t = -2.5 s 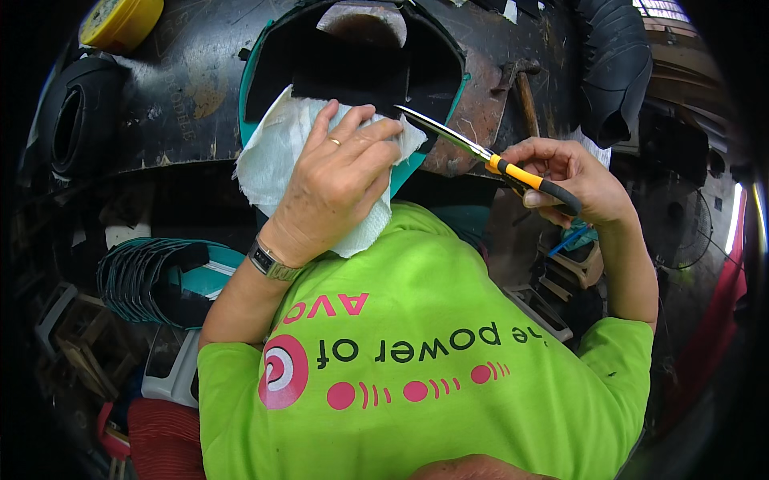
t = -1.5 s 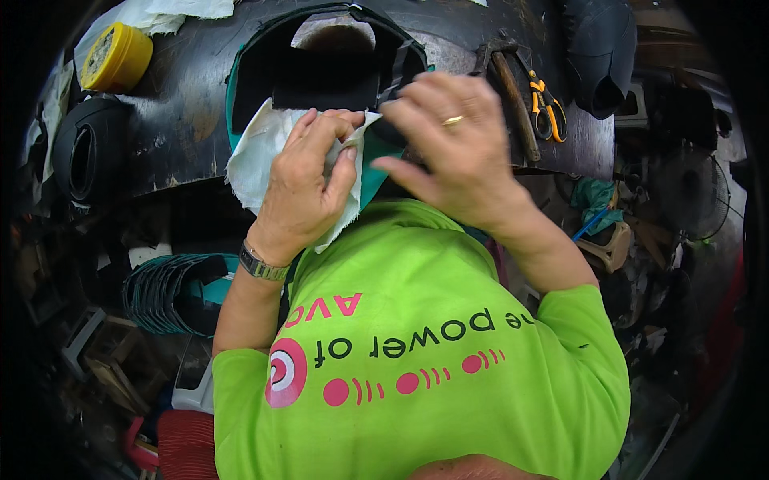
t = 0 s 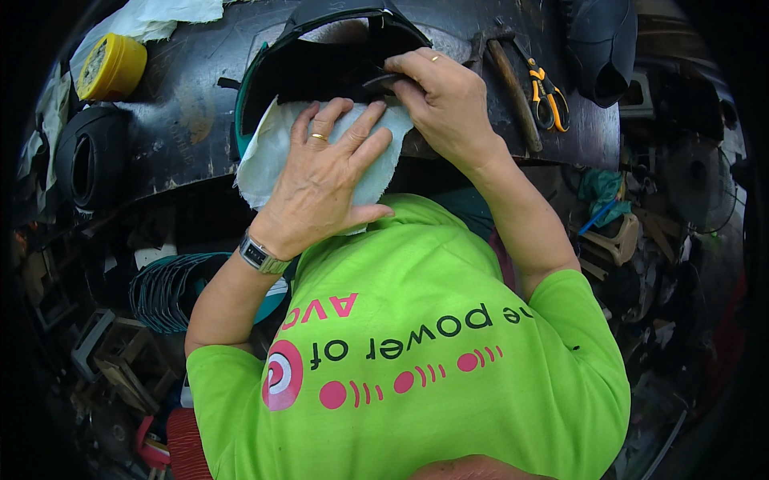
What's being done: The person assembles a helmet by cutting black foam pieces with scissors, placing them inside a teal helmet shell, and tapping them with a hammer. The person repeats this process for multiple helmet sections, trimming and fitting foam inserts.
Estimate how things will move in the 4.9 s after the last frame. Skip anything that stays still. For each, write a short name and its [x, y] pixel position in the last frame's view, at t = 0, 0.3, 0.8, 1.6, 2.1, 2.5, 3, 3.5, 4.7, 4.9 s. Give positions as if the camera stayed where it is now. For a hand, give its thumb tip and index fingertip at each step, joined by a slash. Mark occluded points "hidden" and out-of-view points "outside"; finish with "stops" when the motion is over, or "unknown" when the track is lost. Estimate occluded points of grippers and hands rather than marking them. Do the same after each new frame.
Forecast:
teal and black shell with white lining: [330, 96] [327, 94] [337, 93] [325, 97] [365, 66] [372, 61] [381, 60] [386, 61] [372, 63] [374, 63]
left hand: [379, 207]/[383, 136] [380, 198]/[377, 133] [382, 154]/[377, 97] [243, 55]/[283, 26] [289, 112]/[306, 100] [359, 139]/[358, 114] [363, 109]/[369, 93] [373, 99]/[367, 94] [363, 138]/[367, 122] [366, 124]/[375, 113]
right hand: [395, 83]/[391, 63] [405, 104]/[392, 89] [410, 136]/[398, 122] [424, 80]/outside [399, 70]/[371, 14] [380, 112]/[382, 44] [391, 132]/[377, 77] [408, 103]/[411, 49] [397, 106]/[386, 87] [397, 104]/[388, 81]

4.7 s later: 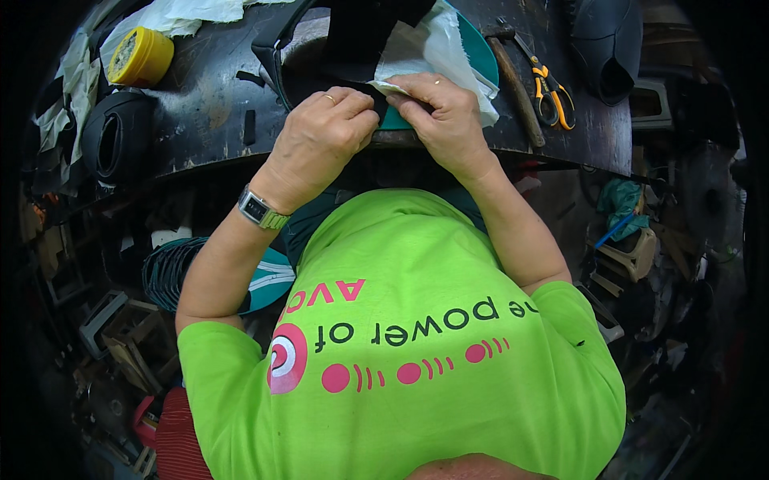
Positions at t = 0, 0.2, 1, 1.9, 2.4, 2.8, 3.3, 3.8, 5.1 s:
wooden-handled hammer: [514, 86] [514, 86] [514, 86] [514, 86] [514, 86] [514, 86] [514, 86] [509, 74] [378, 101]
left hand: [366, 130]/[370, 115] [369, 116]/[376, 106] [345, 92]/[336, 87] [357, 106]/[339, 92] [346, 117]/[349, 99] [349, 133]/[354, 118] [360, 160]/[375, 124] [266, 55]/[230, 17] [293, 45]/[308, 1]
right hand: [399, 100]/[389, 82] [400, 99]/[391, 77] [390, 123]/[373, 104] [377, 164]/[352, 119] [432, 89]/[424, 65] [436, 94]/[419, 77] [439, 89]/[416, 63] [529, 60]/[533, 38] [407, 128]/[399, 73]

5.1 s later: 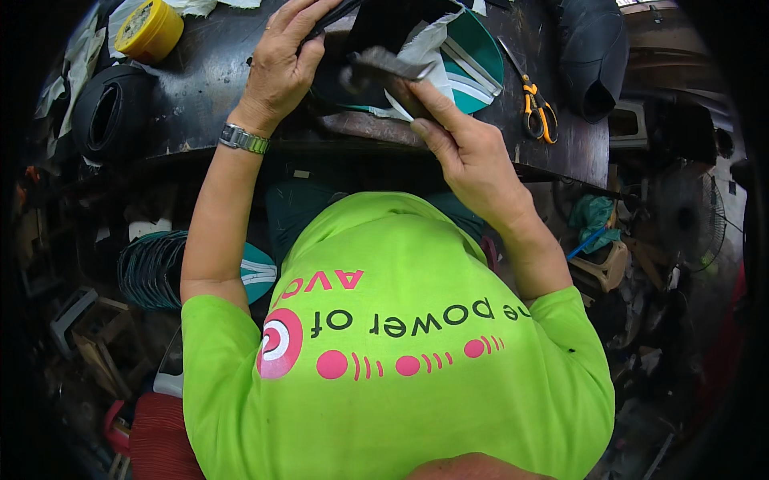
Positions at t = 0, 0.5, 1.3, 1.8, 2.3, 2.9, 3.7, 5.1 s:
orange and black scissors: [530, 92] [530, 92] [530, 92] [530, 92] [530, 92] [530, 92] [530, 92] [533, 122]
wooden-handled hammer: [408, 96] [487, 115] [390, 67] [443, 88] [444, 62] [477, 80] [389, 64] [556, 113]
teal and black shell with white lining: [396, 54] [393, 59] [371, 99] [379, 101] [374, 97] [364, 101] [357, 98] [359, 64]
left hand: [311, 39]/outside [323, 42]/[342, 2] [386, 7]/[384, 6] [408, 6]/[387, 6] outside [413, 2]/[381, 0] [387, 3]/outside [377, 120]/[384, 110]
right hand: [413, 129]/[412, 77] [488, 139]/[492, 101] [398, 96]/[390, 55] [444, 120]/[442, 71] [439, 89]/[441, 50] [459, 110]/[463, 67] [405, 90]/[400, 53] [535, 166]/[515, 123]

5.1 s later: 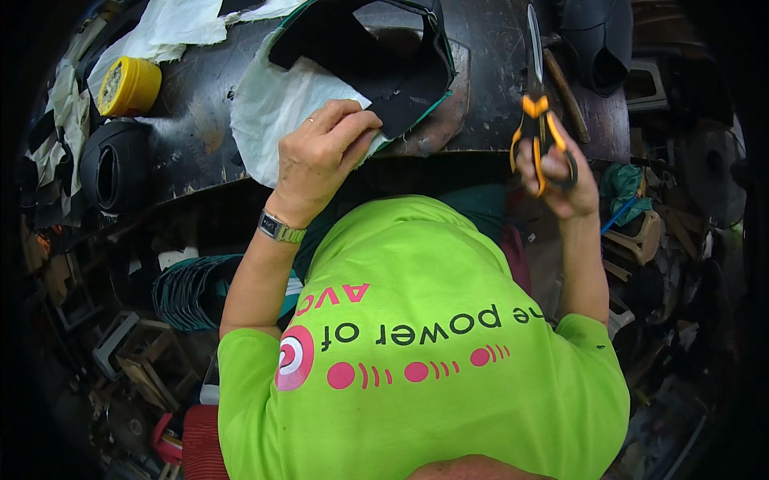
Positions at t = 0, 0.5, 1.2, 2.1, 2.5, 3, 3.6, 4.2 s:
orange and black scissors: [536, 108] [453, 197] [449, 191] [448, 193] [518, 124] [492, 99] [490, 76] [490, 76]
wooden-handled hammer: [564, 90] [564, 90] [564, 90] [564, 90] [564, 90] [564, 90] [564, 90] [556, 71]
teal and black shell with white lining: [336, 78] [339, 81] [337, 82] [337, 85] [337, 85] [366, 92] [335, 76] [356, 78]
left hand: [368, 132]/[372, 121] [370, 131]/[373, 120] [368, 127]/[370, 116] [375, 145]/[372, 115] [366, 163]/[361, 149] [359, 181]/[351, 171] [290, 87]/[237, 55] [307, 104]/[270, 77]
right hand: [544, 158]/[519, 108] [483, 212]/[448, 191] [496, 198]/[446, 196] [504, 185]/[440, 197] [520, 162]/[516, 126] [505, 94]/[504, 69] [378, 177]/[354, 110] [556, 86]/[566, 61]

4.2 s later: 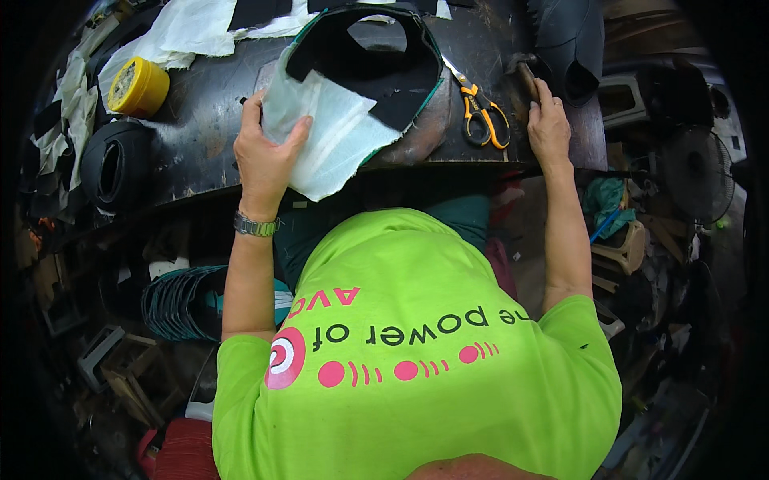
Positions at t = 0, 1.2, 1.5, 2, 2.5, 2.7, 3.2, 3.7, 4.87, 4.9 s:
wooden-handled hammer: [532, 88] [536, 91] [537, 105] stops
teal and black shell with white lining: [348, 96] [334, 83] [40, 223] [117, 166] [111, 155] [110, 160] stops
teal and black shell with white stripes: [572, 62] [572, 62] [572, 62] [572, 62] [572, 62] [572, 62] [572, 62] [442, 96] [387, 120] [385, 120]
left hand: [305, 117]/[273, 90] [267, 49]/[261, 20] unknown
right hand: [532, 101]/[541, 77] [525, 94]/[531, 66] [356, 104]/[327, 61] [299, 172]/[278, 152] [306, 158]/[292, 135] [480, 77]/[494, 72] [587, 103]/[597, 95] outside [442, 73]/[467, 29] [447, 62]/[473, 27]

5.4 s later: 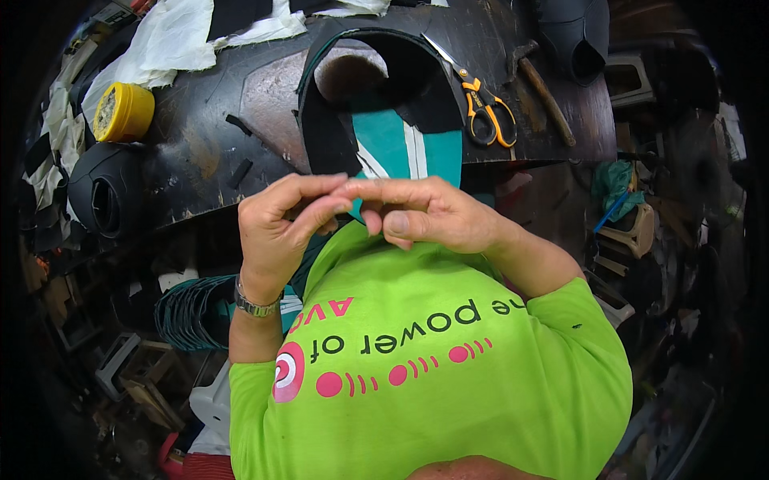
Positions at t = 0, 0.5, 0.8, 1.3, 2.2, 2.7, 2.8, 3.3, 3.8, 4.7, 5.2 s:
orange and black scissors: [472, 89] [472, 89] [471, 85] [460, 137] [465, 143] [449, 154] [445, 155] [438, 163] [435, 165] [400, 208] [432, 206]
teal and black shell with white stripes: [382, 120] [382, 120] [382, 120] [326, 113] [320, 133] [325, 131] [324, 131] [326, 133] [325, 152] [280, 122] [278, 131]
small black trimmed strip: hidden hidden hidden hidden hidden hidden hidden [392, 123] [440, 138] hidden hidden
left hand: [342, 200]/[340, 178] [221, 229]/[223, 196] [291, 129]/[319, 119] [391, 155]/[384, 140] [365, 112]/[356, 107] [372, 113]/[366, 106] [373, 114]/[366, 106] [374, 116]/[370, 110] [410, 129]/[413, 114] [207, 141]/[216, 127] [302, 178]/[305, 161]
right hand: [381, 225]/[336, 198] [494, 124]/[501, 104] [489, 113]/[486, 79] [477, 170]/[463, 131] [475, 181]/[465, 135] [472, 199]/[455, 145] [467, 195]/[451, 145] [454, 197]/[439, 156] [450, 191]/[438, 154] [428, 237]/[408, 199] [478, 228]/[445, 187]

